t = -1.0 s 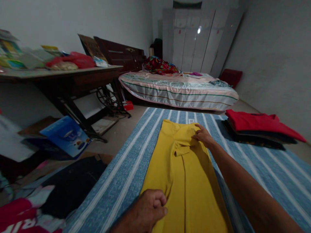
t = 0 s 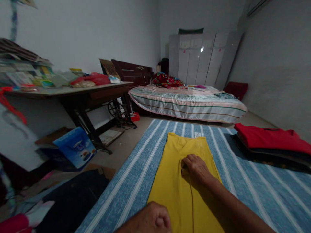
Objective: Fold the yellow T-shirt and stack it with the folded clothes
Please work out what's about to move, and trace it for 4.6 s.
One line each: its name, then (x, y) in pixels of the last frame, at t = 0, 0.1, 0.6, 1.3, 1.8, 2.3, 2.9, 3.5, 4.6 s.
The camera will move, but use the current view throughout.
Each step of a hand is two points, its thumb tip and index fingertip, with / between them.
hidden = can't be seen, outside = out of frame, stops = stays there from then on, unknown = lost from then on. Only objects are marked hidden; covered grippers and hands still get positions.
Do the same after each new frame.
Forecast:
yellow T-shirt: (186, 183) (183, 178) (182, 167) (183, 166) (183, 167) (183, 167) (183, 165) (186, 165) (186, 166)
right hand: (186, 168)/(184, 167) (187, 168)/(184, 167) (189, 165)/(186, 167) (188, 164)/(186, 166) (188, 165)/(186, 167) (188, 165)/(187, 167) (189, 162)/(187, 165) (201, 138)/(202, 139) (203, 147)/(202, 140)

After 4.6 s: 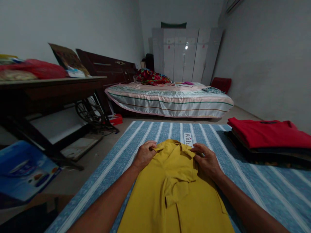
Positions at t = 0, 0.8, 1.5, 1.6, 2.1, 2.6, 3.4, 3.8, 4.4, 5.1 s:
left hand: (156, 150)/(157, 150) (155, 147)/(155, 147) (152, 142)/(153, 137) (152, 143)/(153, 136) (156, 138)/(157, 133) (155, 140)/(158, 135) (156, 139)/(157, 135) (157, 138)/(156, 134) (156, 155)/(160, 155) (154, 156)/(157, 154)
right hand: (196, 156)/(193, 147) (194, 150)/(192, 149) (176, 145)/(177, 144) (175, 146)/(179, 146) (189, 149)/(190, 151) (190, 138)/(193, 140) (191, 147)/(195, 150) (190, 150)/(194, 151) stops

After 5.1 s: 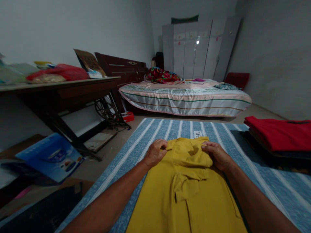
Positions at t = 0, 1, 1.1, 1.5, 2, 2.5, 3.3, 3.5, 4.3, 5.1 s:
left hand: (163, 151)/(166, 150) (164, 149)/(168, 149) (164, 149)/(168, 149) (164, 148)/(167, 149) (161, 134)/(163, 134) (162, 134)/(164, 133) (166, 141)/(169, 140) (165, 140)/(168, 140) (158, 138)/(162, 135) (166, 135)/(165, 132)
right hand: (201, 148)/(204, 150) (203, 141)/(205, 140) (202, 140)/(204, 141) (203, 143)/(203, 144) (211, 140)/(210, 139) (198, 144)/(205, 152) (203, 148)/(209, 150) (203, 151)/(208, 151) (207, 163)/(208, 156) (206, 160)/(207, 155)

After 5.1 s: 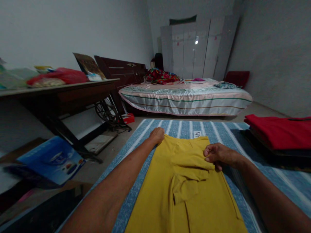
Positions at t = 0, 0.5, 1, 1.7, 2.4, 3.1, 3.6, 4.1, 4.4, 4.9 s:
yellow T-shirt: (185, 185) (185, 186) (185, 187) (185, 187) (186, 188) (188, 193) (187, 201) (187, 218) (188, 223) (188, 225)
left hand: (166, 136)/(164, 133) (166, 136)/(164, 133) (165, 130)/(162, 129) (165, 137)/(163, 129) (165, 131)/(164, 131) (170, 141)/(169, 141) (172, 146)/(170, 142) (182, 179)/(182, 170) (181, 188)/(181, 175) (175, 180)/(177, 182)
right hand: (205, 161)/(206, 155) (204, 154)/(205, 148) (203, 154)/(205, 150) (204, 155)/(205, 150) (204, 154)/(206, 150) (205, 154)/(206, 149) (210, 151)/(209, 146) (204, 185)/(197, 177) (206, 177)/(200, 179) (208, 182)/(204, 184)

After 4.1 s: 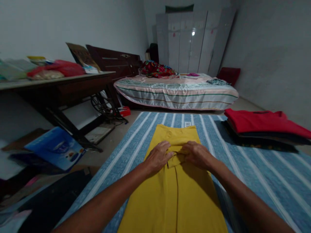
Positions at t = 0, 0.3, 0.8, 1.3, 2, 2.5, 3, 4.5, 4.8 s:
yellow T-shirt: (175, 176) (175, 180) (175, 181) (176, 182) stops
left hand: (172, 153)/(173, 148) (171, 160)/(172, 152) (167, 155)/(169, 156) (170, 153)/(170, 153) (171, 154)/(171, 151) (170, 153)/(170, 151) (170, 156)/(170, 154) (166, 165)/(170, 163) (166, 165)/(170, 163)
right hand: (187, 157)/(183, 152) (189, 152)/(186, 154) (190, 155)/(188, 157) (190, 159)/(187, 159) (188, 160)/(186, 163) (171, 173)/(167, 171) (179, 161)/(178, 162) (187, 158)/(188, 161) (186, 158)/(186, 161)

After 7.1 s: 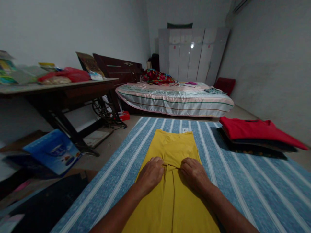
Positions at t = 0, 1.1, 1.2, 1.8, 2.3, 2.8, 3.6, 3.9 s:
yellow T-shirt: (173, 181) (173, 173) (176, 172) (176, 178) (179, 179) (179, 178) (178, 181) (174, 185)
left hand: (161, 168)/(163, 170) (187, 147)/(181, 140) (187, 147)/(180, 143) (188, 152)/(177, 149) (191, 154)/(179, 149) (191, 154)/(179, 149) (191, 156)/(180, 150) (187, 155)/(179, 148)
right hand: (182, 168)/(182, 172) (193, 188)/(196, 188) (199, 195)/(202, 196) (208, 195)/(210, 198) (209, 195)/(210, 197) (210, 196)/(210, 197) (209, 195)/(210, 197) (206, 193)/(207, 197)

